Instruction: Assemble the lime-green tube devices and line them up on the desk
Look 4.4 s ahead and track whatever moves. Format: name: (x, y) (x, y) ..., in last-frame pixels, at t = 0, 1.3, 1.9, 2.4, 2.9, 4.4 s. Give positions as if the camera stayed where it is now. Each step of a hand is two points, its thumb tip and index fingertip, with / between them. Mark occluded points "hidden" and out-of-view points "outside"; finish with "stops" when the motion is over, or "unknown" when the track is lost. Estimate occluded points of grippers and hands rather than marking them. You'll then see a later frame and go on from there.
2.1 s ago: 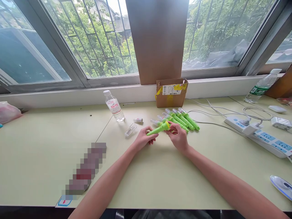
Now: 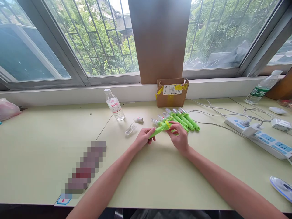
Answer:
left hand: (156, 128)/(154, 138) (158, 132)/(158, 141) (159, 134)/(153, 135) (159, 133)/(156, 137) (160, 135)/(155, 137) (159, 133)/(156, 137)

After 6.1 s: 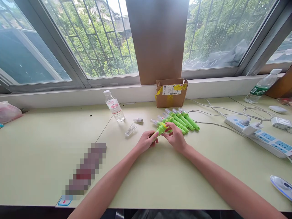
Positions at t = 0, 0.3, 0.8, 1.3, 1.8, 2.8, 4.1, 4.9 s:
lime-green tube with yellow collar: (158, 133) (158, 133) (158, 134) (158, 133) (158, 133) (157, 139) (157, 133) (157, 133)
left hand: (159, 133)/(159, 139) (159, 133)/(159, 139) (159, 133)/(159, 140) (161, 136)/(156, 136) (160, 134)/(159, 137) (162, 136)/(157, 132) (161, 137)/(157, 137) (161, 136)/(157, 138)

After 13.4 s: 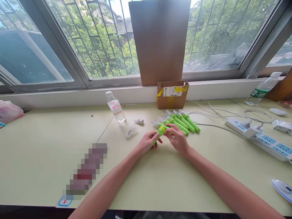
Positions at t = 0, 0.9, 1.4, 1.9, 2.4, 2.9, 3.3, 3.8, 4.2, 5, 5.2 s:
left hand: (160, 134)/(163, 137) (162, 136)/(162, 137) (164, 139)/(161, 137) (163, 137)/(162, 138) (163, 136)/(160, 136) stops

